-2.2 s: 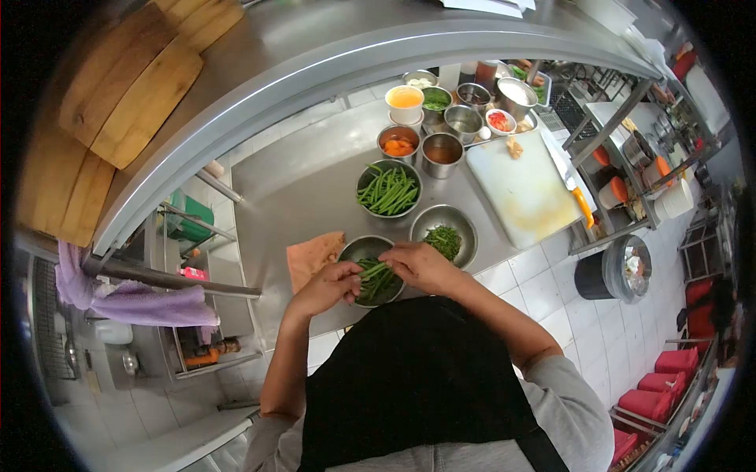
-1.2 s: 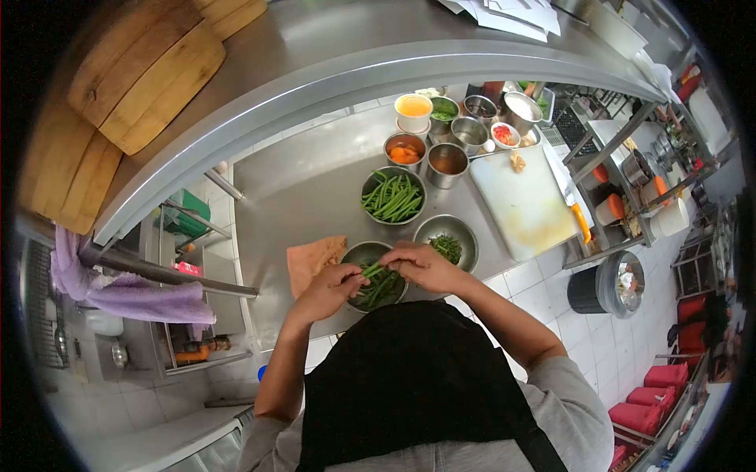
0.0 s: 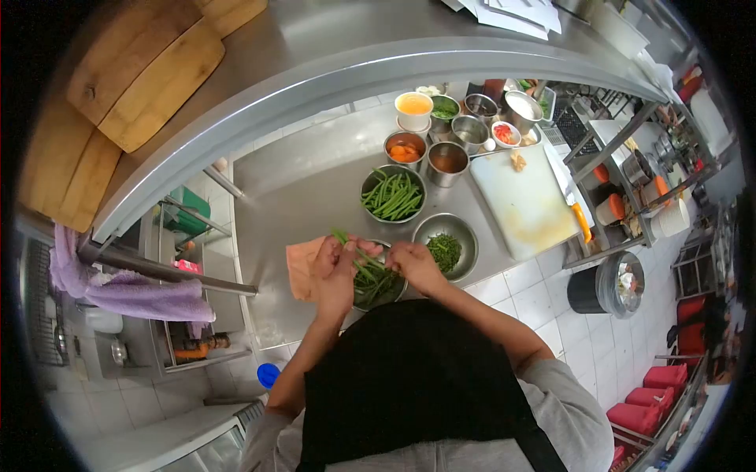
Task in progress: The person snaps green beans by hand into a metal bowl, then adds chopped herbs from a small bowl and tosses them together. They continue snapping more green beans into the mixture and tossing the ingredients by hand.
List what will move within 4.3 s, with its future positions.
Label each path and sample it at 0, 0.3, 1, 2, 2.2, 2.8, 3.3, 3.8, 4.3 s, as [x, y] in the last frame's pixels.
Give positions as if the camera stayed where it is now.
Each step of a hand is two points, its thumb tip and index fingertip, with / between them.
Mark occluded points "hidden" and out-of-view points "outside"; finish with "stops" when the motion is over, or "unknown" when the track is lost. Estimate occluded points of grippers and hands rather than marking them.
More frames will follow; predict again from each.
bunch of green beans: [354, 249] [345, 247] [362, 258] [379, 270] [353, 256] [350, 250] [382, 264] [382, 269] [355, 252]
left hand: [351, 242]/[356, 237] [335, 237]/[340, 231] [370, 265]/[366, 263] [378, 278]/[376, 277] [351, 254]/[358, 255] [347, 247]/[355, 250] [378, 274]/[373, 266] [384, 274]/[379, 271] [357, 253]/[365, 254]
right hand: [390, 260]/[386, 266] [385, 265]/[374, 271] [421, 238]/[412, 241] [406, 254]/[403, 256] [399, 263]/[389, 270] [402, 250]/[397, 261] [421, 258]/[411, 261] [403, 268]/[395, 256] [405, 255]/[399, 263]

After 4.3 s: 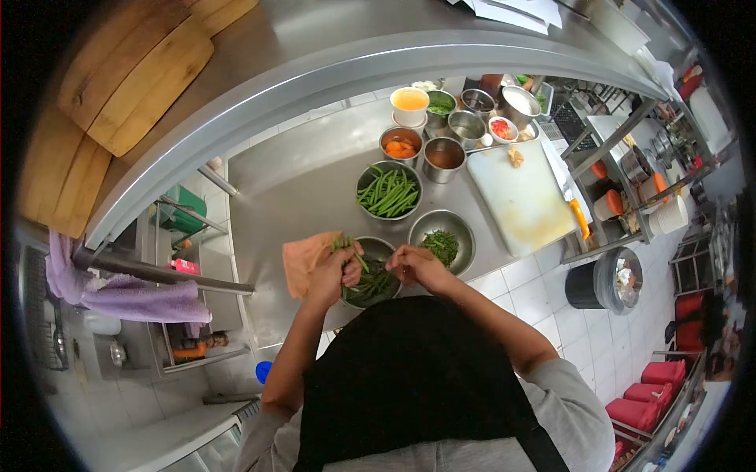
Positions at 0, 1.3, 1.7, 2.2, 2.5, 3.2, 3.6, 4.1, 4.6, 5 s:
bunch of green beans: [351, 250] [384, 258] [378, 259] [385, 270] [364, 254] [366, 220] [395, 179] hidden hidden hidden
single green bean: hidden hidden hidden hidden hidden hidden hidden hidden [381, 264] [366, 254]
left hand: [353, 252]/[360, 253] [388, 263]/[383, 255] [383, 264]/[380, 265] [390, 274]/[383, 273] [370, 249]/[371, 263] [374, 215]/[373, 226] [399, 189]/[387, 181] [373, 277]/[370, 272] [378, 269]/[375, 265] [369, 259]/[369, 261]
right hand: [401, 253]/[395, 261] [422, 258]/[419, 262] [414, 249]/[409, 250] [404, 264]/[404, 257] [417, 238]/[410, 241] [431, 240]/[420, 242] [442, 250]/[433, 255] [425, 256]/[417, 258] [395, 271]/[395, 265] [413, 248]/[404, 252]

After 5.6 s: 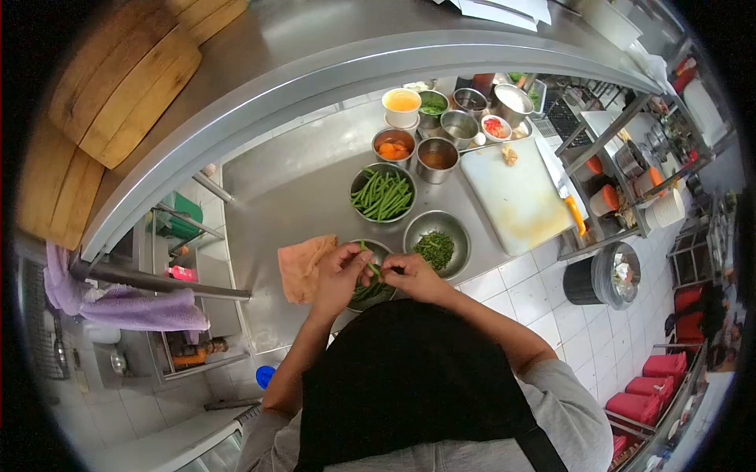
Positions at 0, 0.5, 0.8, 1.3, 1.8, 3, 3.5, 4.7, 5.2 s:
single green bean: [370, 262] [368, 207] hidden hidden hidden hidden hidden hidden hidden
bunch of green beans: hidden hidden hidden [368, 271] [375, 270] [353, 256] [353, 248] [377, 182] hidden
left hand: [368, 253]/[370, 256] [371, 210]/[367, 204] [372, 288]/[365, 282] [362, 280]/[360, 281] [369, 282]/[367, 285] [346, 243]/[356, 242] [349, 243]/[355, 239] [378, 190]/[371, 184] [366, 284]/[357, 279]
right hand: [383, 275]/[381, 277] [431, 258]/[424, 257] [430, 265]/[424, 268] [397, 260]/[391, 257] [386, 280]/[383, 273] [400, 251]/[390, 257] [390, 256]/[386, 262] [453, 224]/[444, 221] [427, 249]/[423, 238]

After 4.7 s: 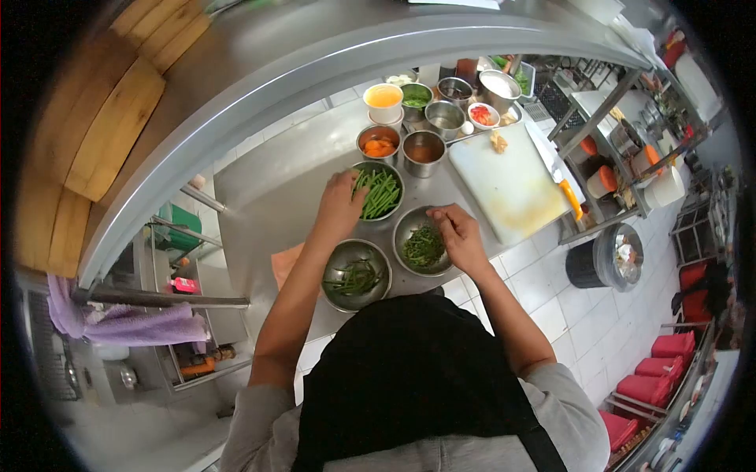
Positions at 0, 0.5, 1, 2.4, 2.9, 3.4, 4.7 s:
bunch of green beans: hidden hidden [354, 275] [354, 266] [361, 268] [337, 267] [347, 193]
left hand: [361, 190]/[354, 184] [360, 284]/[351, 280] [351, 289]/[348, 288] [347, 272]/[346, 268] [355, 273]/[353, 269] [329, 253]/[337, 249] [347, 202]/[351, 195]
right hand: [439, 219]/[431, 216] [416, 246]/[411, 235] [371, 273]/[362, 264] [382, 247]/[372, 253] [369, 263]/[371, 255] [373, 264]/[364, 268] [421, 236]/[413, 241]

